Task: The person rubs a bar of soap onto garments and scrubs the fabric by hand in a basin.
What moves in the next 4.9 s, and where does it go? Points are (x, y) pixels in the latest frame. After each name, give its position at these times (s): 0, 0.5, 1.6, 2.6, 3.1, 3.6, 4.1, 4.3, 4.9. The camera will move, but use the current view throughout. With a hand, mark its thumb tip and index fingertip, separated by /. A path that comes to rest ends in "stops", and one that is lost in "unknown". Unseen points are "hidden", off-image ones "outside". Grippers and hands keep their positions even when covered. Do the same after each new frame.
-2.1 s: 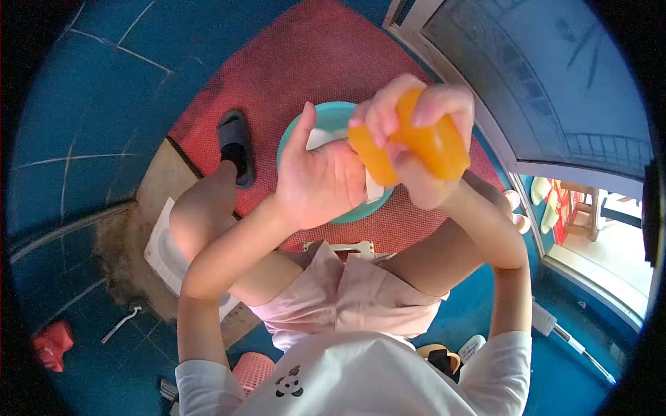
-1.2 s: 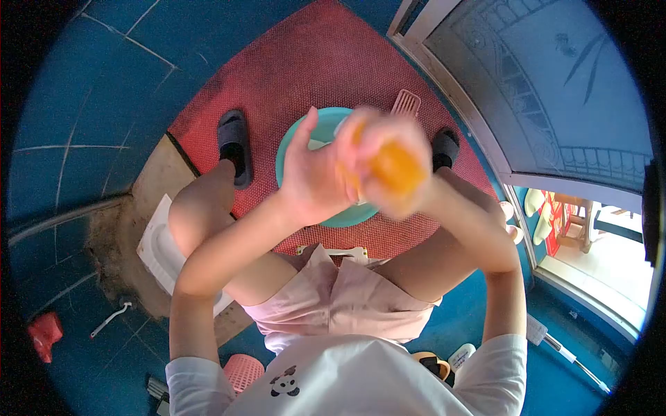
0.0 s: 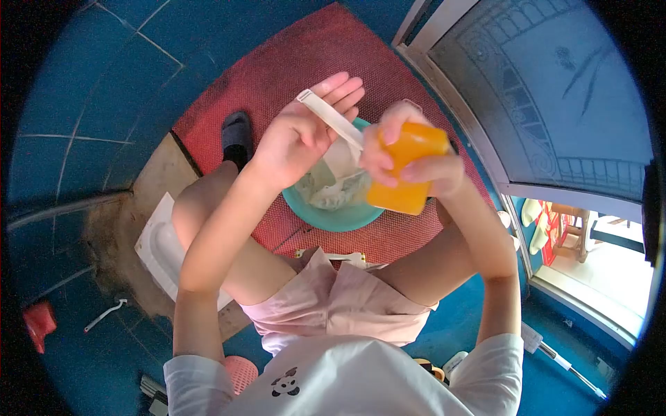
orange soap bar: (409, 166) (418, 165) (430, 152) (446, 129) (393, 186) (412, 135) (402, 183) (384, 198) (374, 184)
white garment with straps: (339, 156) (341, 150) (355, 171) (358, 183) (359, 208) (393, 185) (367, 176) (356, 206) (328, 162)
left hand: (318, 121)/(347, 78) (310, 97)/(318, 94) (314, 153)/(343, 152) (357, 123)/(401, 143) (344, 116)/(397, 133) (348, 104)/(405, 123) (366, 116)/(405, 118) (364, 120)/(399, 124) (359, 130)/(397, 140)
right hand: (407, 180)/(390, 139) (434, 170)/(413, 127) (442, 162)/(413, 142) (439, 131)/(462, 101) (382, 184)/(390, 173) (399, 148)/(417, 128) (377, 190)/(388, 179) (365, 206)/(369, 198) (349, 209)/(351, 187)

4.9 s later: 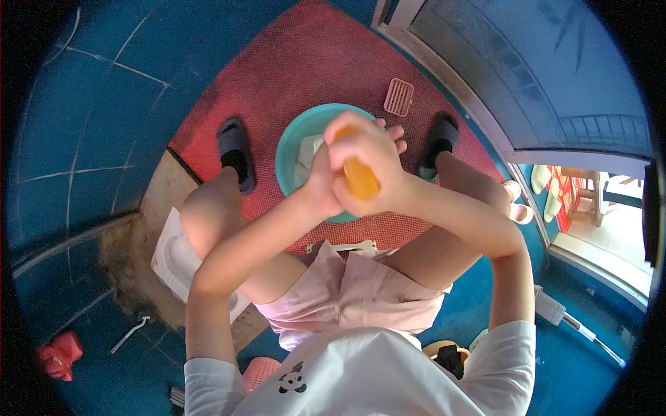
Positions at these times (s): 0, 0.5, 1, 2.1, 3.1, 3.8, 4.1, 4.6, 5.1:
orange soap bar: (358, 172) (369, 141) (406, 100) (382, 80) stops
white garment with straps: (309, 156) (338, 185) (327, 122) (331, 129) (331, 139) (332, 172) (335, 178) (303, 130) (323, 128)
left hand: (337, 118)/(377, 122) (335, 125)/(355, 124) (324, 151)/(329, 169) (332, 144)/(342, 151) (332, 105)/(333, 124) (325, 118)/(330, 127) (326, 116)/(337, 123) (329, 124)/(331, 135) (315, 110)/(331, 117)
right hand: (332, 201)/(326, 180) (346, 144)/(349, 111) (396, 92)/(414, 84) (321, 110)/(330, 137) (307, 110)/(327, 118) (302, 131)/(324, 139) (306, 135)/(326, 143) (306, 128)/(323, 139) (305, 128)/(326, 136)

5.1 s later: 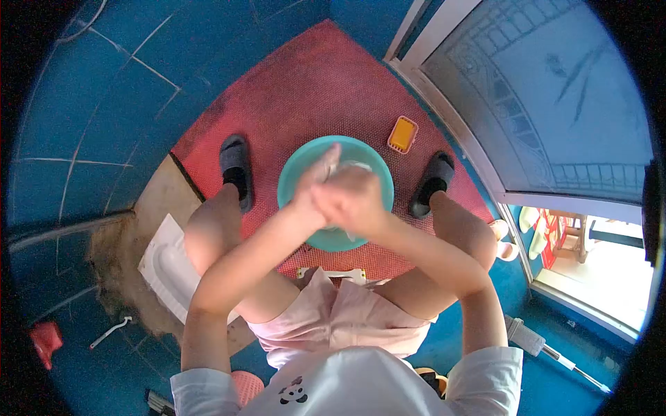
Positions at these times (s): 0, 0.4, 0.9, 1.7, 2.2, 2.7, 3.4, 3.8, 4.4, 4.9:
white garment with straps: (338, 170) (347, 209) (340, 212) (347, 180) (368, 193) (366, 197) (367, 193) (369, 192) (360, 182) (360, 176)
left hand: (332, 149)/(346, 158) (332, 151)/(337, 166) (336, 150)/(336, 164) (326, 140)/(329, 162) (380, 217)/(394, 212) (373, 204)/(380, 208) (373, 203)/(373, 214) (374, 202)/(374, 208) (368, 174)/(366, 196) (359, 167)/(359, 175)
right hand: (323, 169)/(341, 178) (326, 166)/(340, 170) (325, 154)/(338, 162) (369, 128)/(371, 155) (360, 147)/(358, 146) (362, 145)/(357, 140) (372, 133)/(365, 128) (383, 128)/(379, 122) (397, 126)/(389, 119) (390, 163)/(392, 168)

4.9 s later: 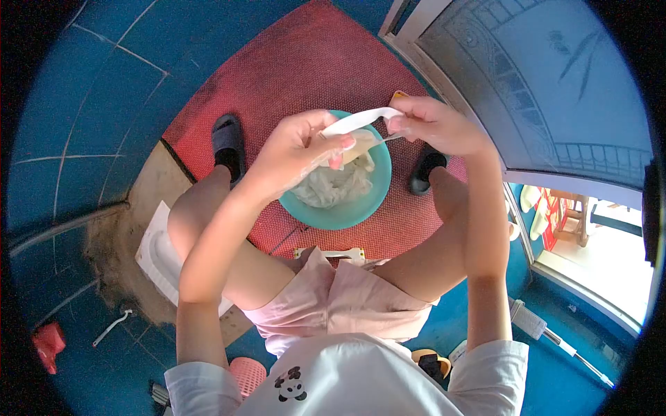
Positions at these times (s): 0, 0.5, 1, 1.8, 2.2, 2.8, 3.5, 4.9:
white garment with straps: (354, 146) (342, 157) (350, 158) (327, 184) (342, 177) (325, 202) (323, 201) (329, 152)
left hand: (351, 135)/(352, 144) (335, 116)/(337, 143) (344, 120)/(349, 150) (318, 104)/(326, 148) (316, 99)/(324, 130) (314, 101)/(325, 120) (304, 112)/(314, 126) (294, 83)/(301, 111)
right hand: (386, 131)/(389, 137) (366, 125)/(371, 139) (356, 120)/(361, 143) (317, 139)/(341, 152) (319, 116)/(338, 131) (310, 156)/(323, 153) (304, 139)/(318, 141) (338, 149)/(337, 152)

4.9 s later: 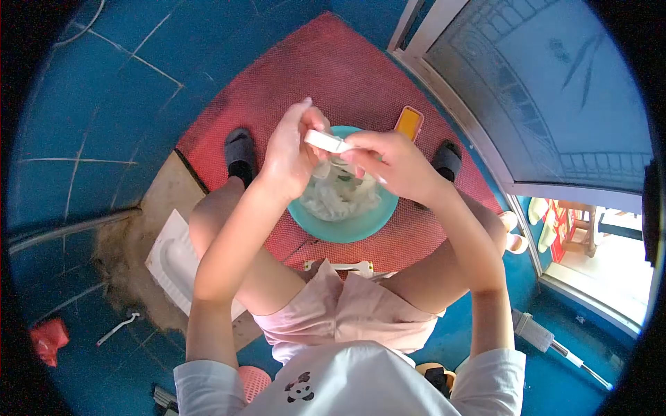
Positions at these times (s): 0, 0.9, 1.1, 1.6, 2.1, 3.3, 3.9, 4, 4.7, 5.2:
white garment with straps: (337, 166) (358, 174) (358, 175) (344, 182) (369, 168) (364, 170) (355, 176) (348, 177) (331, 177) (331, 175)
left hand: (305, 101)/(311, 128) (348, 150)/(342, 145) (348, 152)/(341, 149) (357, 156)/(361, 176) (358, 162)/(355, 187) (339, 149)/(360, 160) (350, 150)/(367, 146) (341, 145)/(355, 134) (303, 126)/(324, 116) (319, 131)/(342, 122)
right hand: (346, 164)/(345, 167) (361, 144)/(355, 138) (363, 145)/(359, 139) (359, 154)/(372, 169) (431, 89)/(418, 117) (377, 139)/(392, 159) (378, 150)/(387, 151) (362, 168)/(364, 161) (340, 214)/(348, 210) (388, 166)/(389, 160)

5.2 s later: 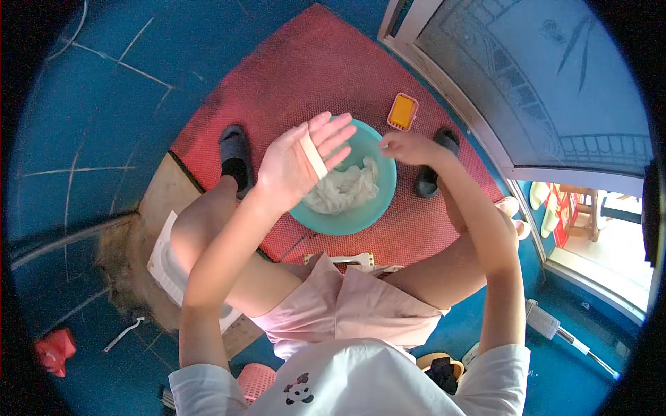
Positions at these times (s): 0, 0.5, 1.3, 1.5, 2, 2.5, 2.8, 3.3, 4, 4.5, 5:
orange soap bar: (403, 111) (403, 111) (398, 90) (400, 89) (403, 88) (404, 92) (415, 96) (364, 18) (252, 114) (218, 144) (196, 148)
white garment with straps: (321, 168) (328, 132) (320, 138) (322, 138) (327, 133) (325, 135) (326, 138) (326, 144) (337, 167) (311, 163) (309, 166)
left hand: (304, 123)/(329, 112) (325, 156)/(348, 157) (316, 181)/(324, 182) (318, 178)/(325, 183) (319, 166)/(328, 180) (317, 176)/(327, 179) (318, 173)/(331, 178) (336, 147)/(355, 132) (322, 124)/(358, 118) (374, 182)/(380, 158) (368, 199)/(380, 153)
right hand: (382, 155)/(383, 149) (410, 125)/(411, 122) (397, 110)/(414, 104) (400, 109)/(413, 104) (400, 109)/(416, 103) (404, 112)/(413, 110) (420, 112)/(418, 111) (375, 68)/(376, 20) (344, 127)/(357, 77) (349, 138)/(366, 89) (352, 150)/(374, 101)

